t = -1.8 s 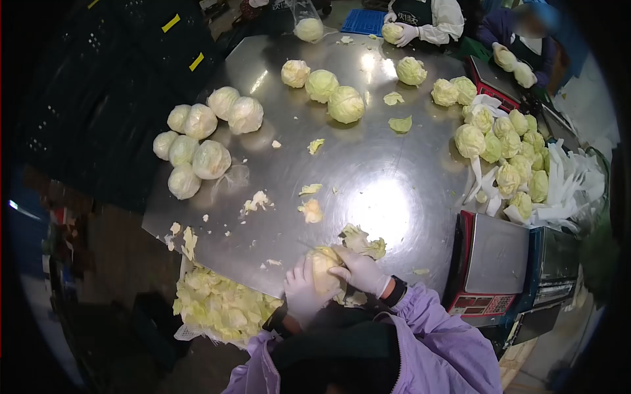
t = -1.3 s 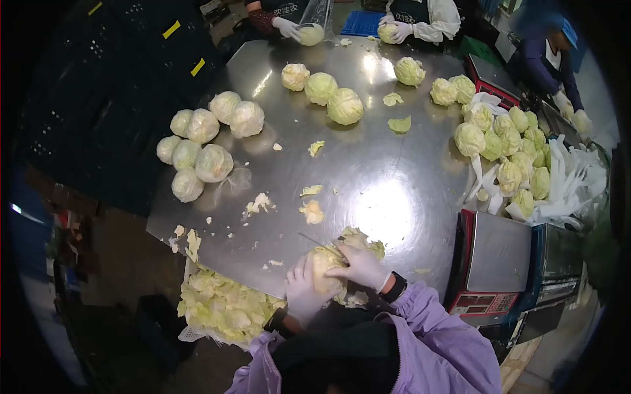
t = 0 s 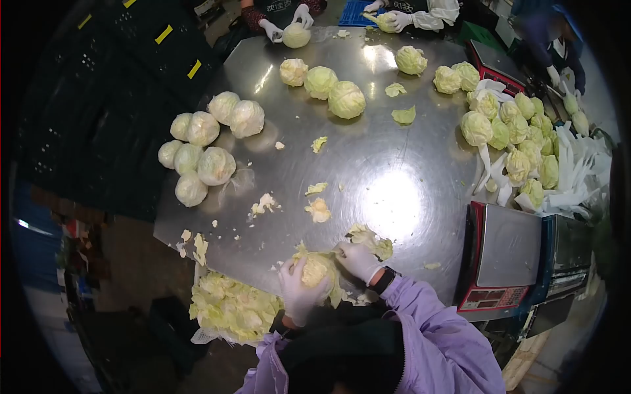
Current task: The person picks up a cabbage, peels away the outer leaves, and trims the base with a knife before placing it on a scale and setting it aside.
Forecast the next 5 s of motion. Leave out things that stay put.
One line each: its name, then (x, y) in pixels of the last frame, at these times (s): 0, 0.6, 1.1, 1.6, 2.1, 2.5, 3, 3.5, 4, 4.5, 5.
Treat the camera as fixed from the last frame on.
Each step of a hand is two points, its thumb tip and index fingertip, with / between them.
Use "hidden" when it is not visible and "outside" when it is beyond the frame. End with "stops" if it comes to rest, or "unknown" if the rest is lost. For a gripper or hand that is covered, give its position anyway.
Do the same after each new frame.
pale green cabbage: (315, 272) (292, 273) (304, 261) (305, 249) (308, 242) (310, 260) (315, 264) (318, 259) (328, 253) (339, 253) (337, 253)
small knife: (329, 252) (353, 235) (342, 226) (331, 217) (320, 208) (325, 228) (343, 226) (335, 237) (327, 249) (345, 230) (342, 231)
left hand: (324, 278)/(303, 260) (269, 266)/(275, 262) (302, 276)/(272, 249) (316, 260)/(284, 235) (314, 251)/(283, 234) (306, 271)/(288, 248) (320, 279)/(295, 247) (322, 271)/(297, 245) (345, 261)/(311, 241) (358, 263)/(323, 236) (354, 262)/(321, 234)
right hand: (336, 256)/(339, 251) (344, 257)/(353, 240) (312, 264)/(313, 236) (329, 250)/(332, 230) (328, 225)/(330, 221) (329, 241)/(331, 229) (341, 249)/(348, 223) (338, 237)/(340, 231) (343, 258)/(345, 235) (355, 240)/(356, 231) (354, 245)/(354, 229)

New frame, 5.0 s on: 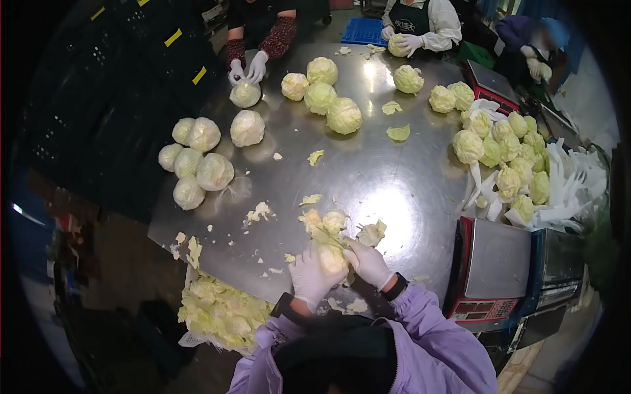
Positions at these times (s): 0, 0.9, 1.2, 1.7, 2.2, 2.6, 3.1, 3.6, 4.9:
pale green cabbage: (328, 261) (303, 281) (309, 279) (297, 269) (284, 265) (294, 267) (283, 262) (284, 261) (307, 281)
small knife: (334, 240) (342, 224) (330, 236) (307, 258) (349, 223) (338, 241) hidden hidden hidden
left hand: (345, 270)/(313, 242) (306, 303)/(285, 267) (322, 295)/(293, 263) (298, 269)/(280, 253) (256, 263)/(280, 250) (294, 276)/(296, 259) (273, 273)/(289, 254) (273, 272)/(293, 254) (278, 283)/(293, 253)
right hand: (345, 254)/(346, 239) (339, 238)/(348, 230) (316, 256)/(319, 244) (310, 280)/(323, 263) (348, 254)/(359, 245) (333, 259)/(335, 246) (312, 282)/(315, 251) (309, 289)/(319, 244) (326, 282)/(326, 269)

